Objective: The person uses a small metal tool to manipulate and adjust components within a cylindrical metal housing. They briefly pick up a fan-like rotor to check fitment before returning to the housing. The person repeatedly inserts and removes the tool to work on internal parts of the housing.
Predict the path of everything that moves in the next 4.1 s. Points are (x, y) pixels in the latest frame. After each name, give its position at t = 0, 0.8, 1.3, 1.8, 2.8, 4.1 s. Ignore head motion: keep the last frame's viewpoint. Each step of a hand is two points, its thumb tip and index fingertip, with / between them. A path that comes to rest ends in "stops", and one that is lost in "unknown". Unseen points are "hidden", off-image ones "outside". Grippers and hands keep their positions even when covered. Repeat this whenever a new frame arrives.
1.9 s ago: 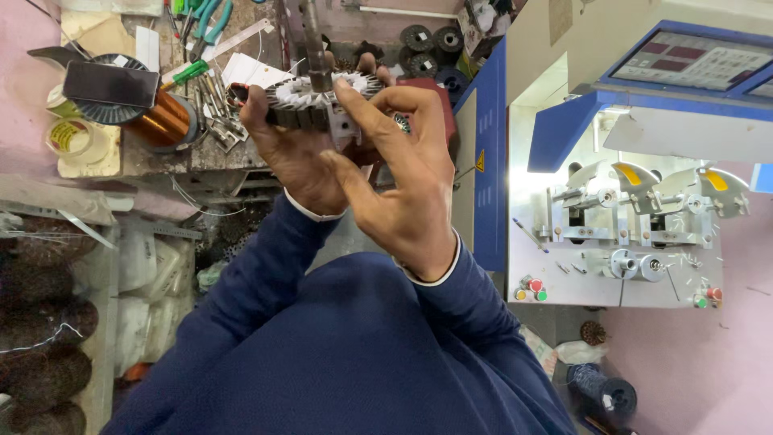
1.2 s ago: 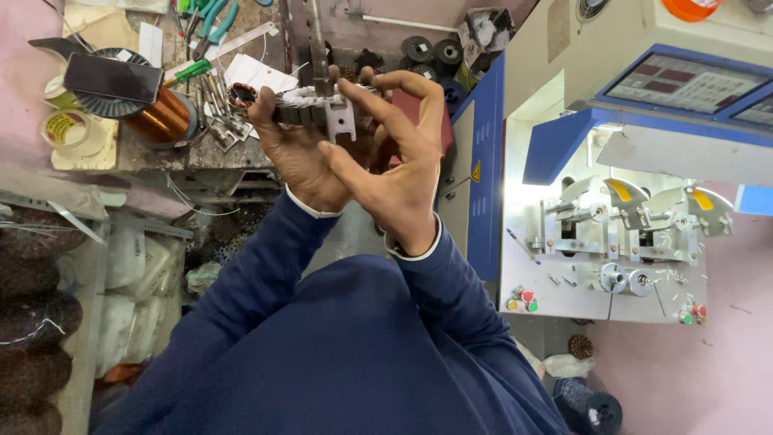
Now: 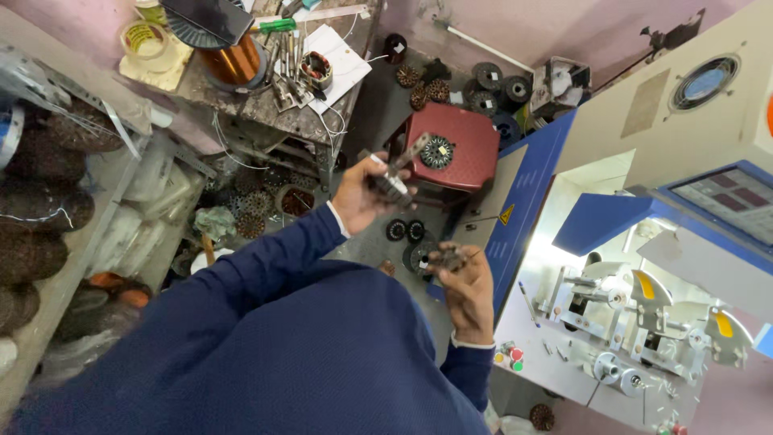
fan-like rotor with white fins and shaft: (389, 180) (401, 192) (451, 127) (436, 123) stops
small metal bracket with holes: (448, 259) hidden hidden (286, 249) (494, 309) (591, 334)
cylindrical metal housing with slotted flange: (608, 369) (608, 369) (608, 369) (608, 369) (608, 369) (671, 366)
left hand: (381, 167)/(391, 154) (354, 182)/(339, 152) (236, 314)/(215, 317) (309, 238)/(291, 227) (501, 293)/(499, 297) (591, 323)/(593, 323)
right hand: (444, 272)/(456, 251) (404, 163)/(417, 164) (445, 96)/(458, 111) (363, 205)/(360, 197) (526, 331)/(522, 322) (572, 331)/(595, 335)

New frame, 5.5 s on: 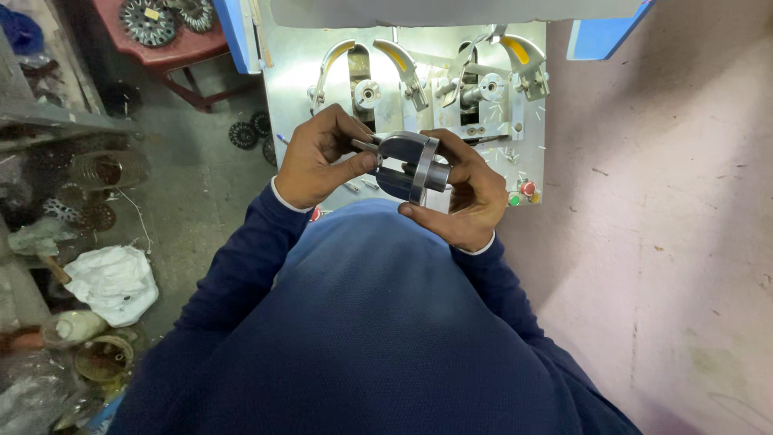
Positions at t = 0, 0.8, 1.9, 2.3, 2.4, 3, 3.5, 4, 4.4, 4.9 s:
small metal bracket with holes: (366, 146) (375, 161) hidden hidden hidden hidden hidden hidden hidden hidden
cylindrical metal housing with slotted flange: (417, 169) (406, 176) (298, 182) (336, 190) (340, 189) (344, 187) (341, 182) (351, 182) (357, 187) (361, 188)
long hex key: (481, 183) (481, 183) (481, 183) (481, 183) (481, 183) (480, 175) (498, 151) (398, 187) (395, 203) (385, 212)
thin hex key: hidden hidden (418, 201) (411, 194) (411, 192) (401, 190) stops
left hand: (373, 161)/(362, 141) (381, 177)/(361, 140) (288, 174)/(291, 143) (328, 193)/(332, 153) (331, 186)/(336, 152) (331, 185)/(344, 150) (326, 184)/(340, 143) (335, 184)/(352, 145) (344, 189)/(359, 152) (343, 191)/(364, 154)
right hand: (403, 210)/(438, 180) (391, 216)/(424, 187) (432, 193)/(437, 192) (421, 198)/(425, 199) (418, 196)/(424, 197) (482, 173)/(490, 167) (500, 156)/(506, 153) (395, 190)/(392, 184) (375, 201)/(387, 193) (366, 214)/(380, 200)

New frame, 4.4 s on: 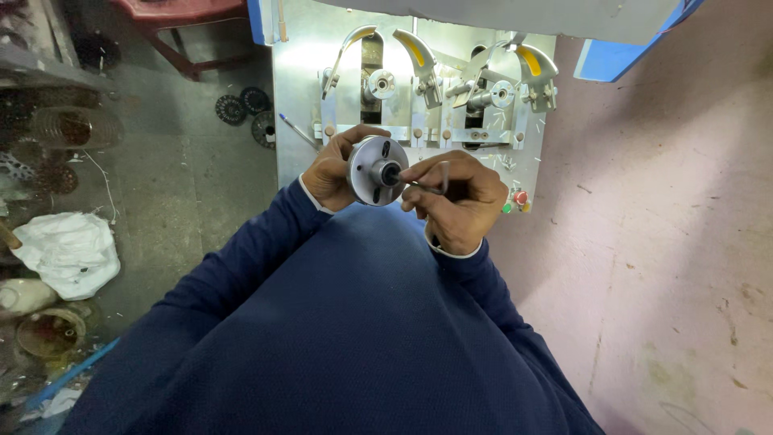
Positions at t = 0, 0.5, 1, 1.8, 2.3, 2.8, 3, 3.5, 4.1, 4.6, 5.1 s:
cylindrical metal housing with slotted flange: (378, 170) (382, 172) (385, 175) (384, 173) (384, 176) (381, 146) (380, 145) (381, 143) (389, 136) (406, 148) (419, 172)
long hex key: (430, 187) (422, 195) (425, 205) (415, 176) (413, 173) (410, 160) (410, 159) (419, 161) (474, 166) (442, 148) (457, 166)
left hand: (368, 170)/(385, 135) (368, 172)/(391, 138) (372, 176)/(396, 143) (368, 172)/(395, 139) (368, 171)/(399, 143) (364, 144)/(377, 116) (362, 141)/(376, 108) (367, 138)/(383, 108) (389, 138)/(396, 100) (404, 148)/(389, 62) (425, 189)/(443, 99)
right hand: (411, 183)/(427, 176) (405, 194)/(422, 182) (406, 195)/(417, 189) (424, 170)/(424, 164) (422, 163)/(421, 158) (420, 166)/(419, 156) (415, 169)/(417, 159) (414, 169)/(419, 164) (446, 160)/(442, 155) (418, 163)/(429, 159) (422, 190)/(441, 166)

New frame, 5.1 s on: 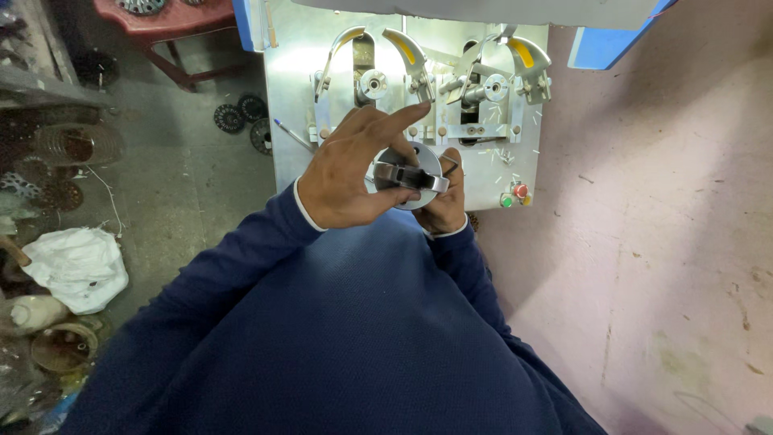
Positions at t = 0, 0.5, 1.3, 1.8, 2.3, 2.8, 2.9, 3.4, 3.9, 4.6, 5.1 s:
small metal bracket with holes: (408, 178) (419, 189) (404, 182) hidden hidden hidden hidden hidden hidden hidden hidden
cylindrical metal housing with slotted flange: (408, 176) (415, 184) (408, 181) (373, 163) (369, 132) (380, 124) (374, 129) (362, 145) (374, 130) (381, 135) (362, 164)
long hex key: (449, 167) (452, 170) (445, 167) (399, 169) (400, 147) (395, 146) (394, 149) (377, 170) (405, 147) (405, 160) (399, 193)
left hand: (413, 194)/(422, 104) (427, 208)/(430, 119) (415, 200)/(417, 117) (357, 158)/(373, 132) (352, 136)/(351, 104) (350, 112)/(370, 100) (345, 103)/(370, 103) (342, 114)/(363, 112) (341, 110)/(353, 104) (354, 102)/(371, 100) (341, 133)/(367, 128)
right hand: (414, 192)/(434, 167) (420, 203)/(438, 166) (415, 194)/(431, 175) (409, 167)/(410, 138) (401, 155)/(397, 139) (402, 157)/(399, 138) (398, 159)/(393, 142) (387, 169)/(378, 153) (407, 159)/(406, 141) (410, 169)/(407, 155) (388, 191)/(382, 174)

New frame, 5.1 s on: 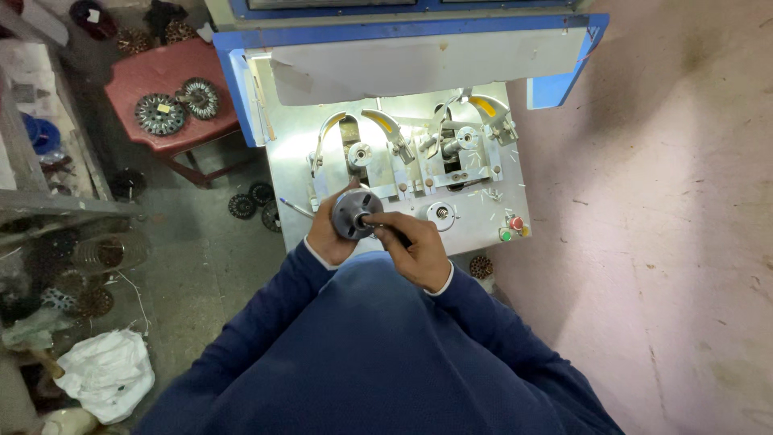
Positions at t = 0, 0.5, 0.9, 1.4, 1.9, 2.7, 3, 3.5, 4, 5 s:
cylindrical metal housing with slotted flange: (358, 214) (371, 214) (371, 213) (373, 217) (375, 220) (375, 222) (375, 219) (376, 218) (382, 215) (484, 208)
long hex key: (389, 231) (384, 210) (403, 208) (406, 215) (406, 206) (406, 224) (404, 230) (425, 203) (405, 210) (471, 200)
left hand: (335, 190)/(357, 182) (363, 203)/(377, 205) (362, 200)/(381, 205) (367, 205)/(387, 215) (366, 203)/(384, 208) (369, 205)/(388, 217) (365, 201)/(387, 207) (366, 203)/(387, 207) (364, 193)/(383, 197) (355, 192)/(354, 197)
right hand: (379, 230)/(371, 216) (399, 207)/(399, 198) (401, 214)/(410, 200) (396, 218)/(394, 207) (399, 217)/(396, 215) (396, 224)/(390, 214) (395, 225)/(400, 210) (430, 206)/(423, 203) (387, 226)/(398, 203) (485, 215)/(491, 201)

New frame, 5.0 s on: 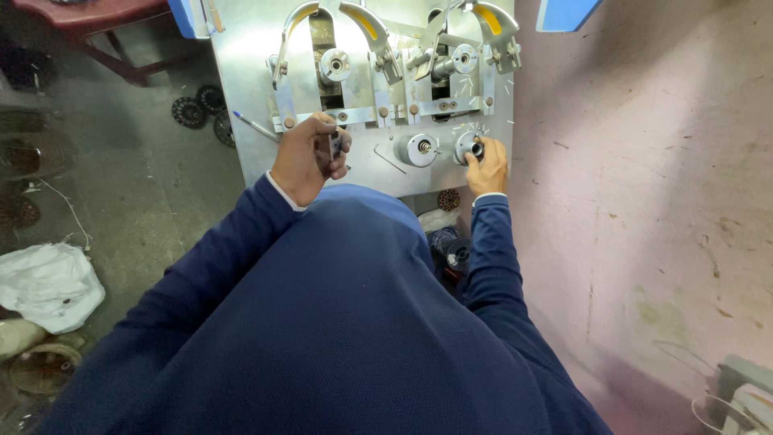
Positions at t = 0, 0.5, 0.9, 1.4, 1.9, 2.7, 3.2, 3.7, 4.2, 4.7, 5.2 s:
small metal bracket with holes: (335, 145) (310, 136) (308, 132) (303, 150) (298, 139) (295, 145) (324, 173) (333, 171) (354, 158) (351, 155) (367, 174)
long hex key: (459, 139) (480, 136) (386, 155) (370, 143) (366, 145) (366, 145) hidden hidden hidden hidden hidden
small metal screw: hidden (349, 162) (349, 162) (349, 162) (350, 163) (356, 160) (354, 153) (362, 158) (369, 161) (369, 161) (385, 173)
left hand: (329, 123)/(327, 129) (301, 112)/(315, 122) (301, 109)/(318, 118) (296, 125)/(303, 134) (285, 118)/(300, 127) (290, 115)/(300, 137) (338, 148)/(343, 162) (350, 152)/(346, 166) (345, 128)/(358, 129) (367, 156)/(371, 129) (383, 201)/(385, 142)
right hand: (469, 154)/(478, 140) (466, 149)/(482, 133) (391, 164)/(392, 152) (371, 158)/(375, 149) (357, 172)/(357, 167) (364, 154)/(366, 149) (370, 152)/(373, 142) (366, 166)/(369, 157) (373, 166)/(385, 163) (374, 165)/(382, 164) (384, 183)/(393, 183)

